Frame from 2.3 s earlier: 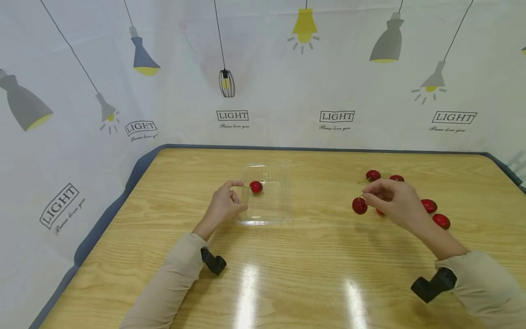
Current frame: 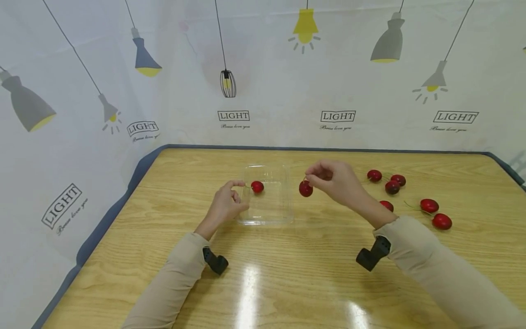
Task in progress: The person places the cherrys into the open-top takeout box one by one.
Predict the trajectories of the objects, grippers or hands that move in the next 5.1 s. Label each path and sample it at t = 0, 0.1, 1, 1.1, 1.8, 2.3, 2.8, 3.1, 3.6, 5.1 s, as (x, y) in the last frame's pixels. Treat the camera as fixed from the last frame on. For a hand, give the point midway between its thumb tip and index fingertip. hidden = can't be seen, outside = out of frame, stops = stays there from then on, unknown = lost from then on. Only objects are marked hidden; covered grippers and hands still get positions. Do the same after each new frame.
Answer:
dark red cherry: (306, 188) (303, 186) (283, 179) (281, 178) (273, 175) (269, 185) stops
right hand: (306, 177) (303, 175) (281, 168) (280, 167) (271, 164) (269, 166) (270, 169) (269, 170) (271, 172) (277, 177)

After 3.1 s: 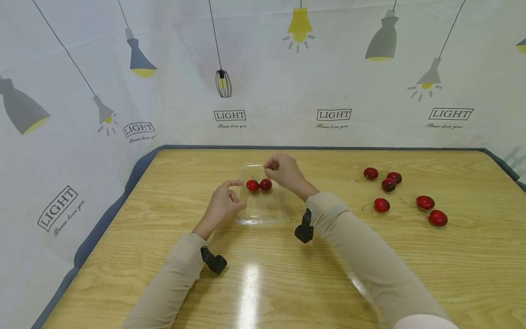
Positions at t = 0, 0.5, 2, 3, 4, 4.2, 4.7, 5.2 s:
right hand: (266, 170) (268, 171) (274, 177) (285, 183) (309, 191) (319, 193) (343, 195) (356, 197)

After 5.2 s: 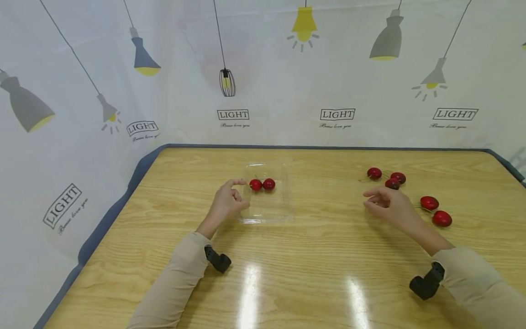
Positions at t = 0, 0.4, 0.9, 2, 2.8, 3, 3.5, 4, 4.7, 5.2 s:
right hand: (360, 197) (364, 201) (363, 203) (363, 208) (370, 211) (370, 212) (374, 210) (374, 210) (375, 209) (377, 205)

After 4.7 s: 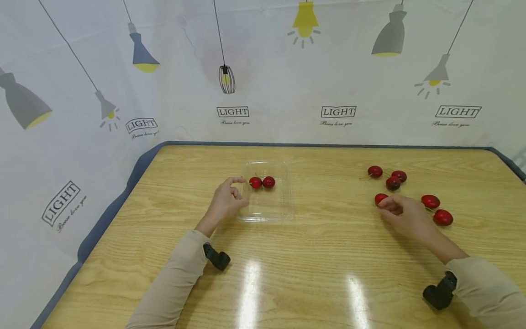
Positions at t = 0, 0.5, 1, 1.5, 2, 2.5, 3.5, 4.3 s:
bright red cherry: (381, 199) (379, 200) (378, 202) (378, 201) (377, 202) (376, 207) (371, 200) (357, 194)
right hand: (375, 208) (377, 204) (378, 202) (381, 201) (380, 200) (376, 198) (370, 191) (356, 185)

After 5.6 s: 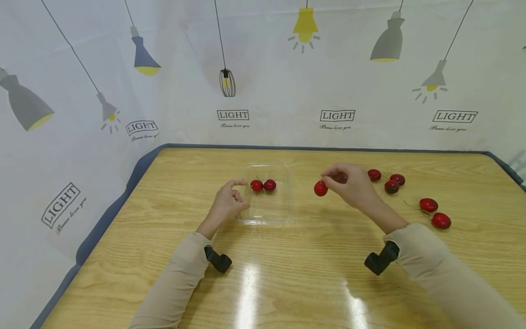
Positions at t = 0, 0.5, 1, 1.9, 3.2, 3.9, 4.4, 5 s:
bright red cherry: (321, 188) (306, 189) (290, 190) (271, 189) (262, 192) stops
right hand: (321, 178) (305, 179) (287, 179) (269, 179) (261, 182) (258, 184) (261, 183) (266, 178)

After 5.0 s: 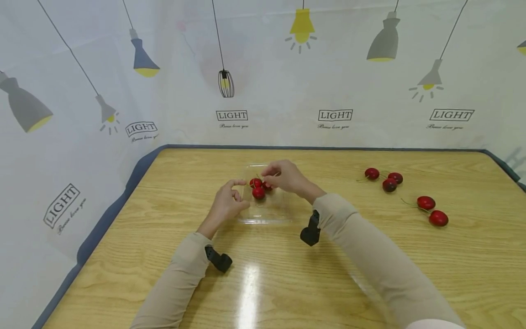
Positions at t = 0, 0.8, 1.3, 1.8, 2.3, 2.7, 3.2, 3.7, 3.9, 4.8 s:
right hand: (264, 178) (276, 173) (304, 167) (335, 162) (351, 166) (371, 166) (392, 172) (396, 179) (396, 181) (395, 195)

